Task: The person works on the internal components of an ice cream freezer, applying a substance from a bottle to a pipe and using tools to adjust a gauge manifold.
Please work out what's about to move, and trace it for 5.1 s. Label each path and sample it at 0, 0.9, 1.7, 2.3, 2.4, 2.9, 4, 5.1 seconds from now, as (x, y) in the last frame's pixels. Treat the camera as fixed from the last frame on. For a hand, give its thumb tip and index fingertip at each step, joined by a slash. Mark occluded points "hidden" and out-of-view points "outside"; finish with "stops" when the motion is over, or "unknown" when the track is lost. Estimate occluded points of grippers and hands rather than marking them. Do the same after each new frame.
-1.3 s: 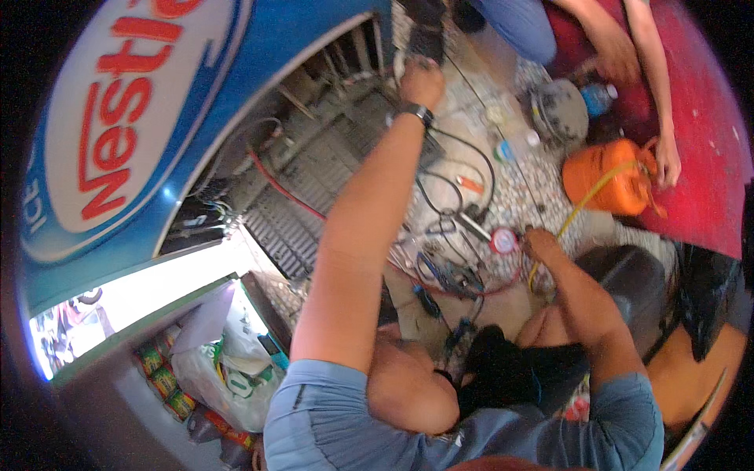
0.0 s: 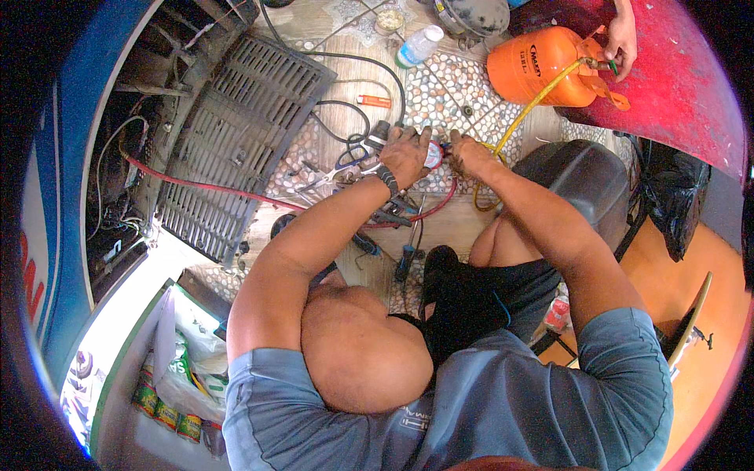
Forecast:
left hand: (427, 169)/(427, 129) (428, 168)/(425, 130) (432, 166)/(427, 130) (432, 167)/(436, 130) (435, 167)/(438, 130) (436, 167)/(438, 132) (432, 164)/(432, 130) (402, 164)/(406, 144)
right hand: (453, 153)/(452, 137) (456, 151)/(442, 137) (453, 153)/(460, 137) (457, 149)/(468, 140) (460, 153)/(469, 137) (470, 149)/(454, 132) (463, 156)/(457, 139) (287, 37)/(298, 34)

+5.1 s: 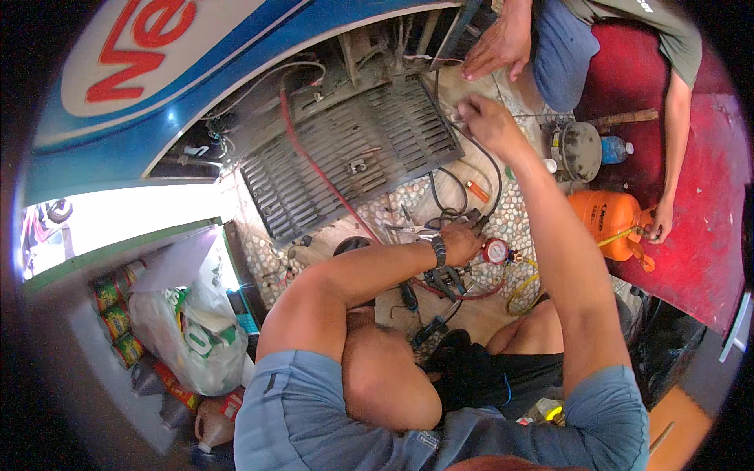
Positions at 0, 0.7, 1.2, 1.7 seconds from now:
left hand: (471, 250)/(481, 236) (456, 248)/(458, 236) (449, 243)/(448, 235) (353, 107)/(342, 73)
right hand: (461, 107)/(466, 109) (464, 72)/(457, 69) (463, 66)/(456, 69) (442, 181)/(441, 173)

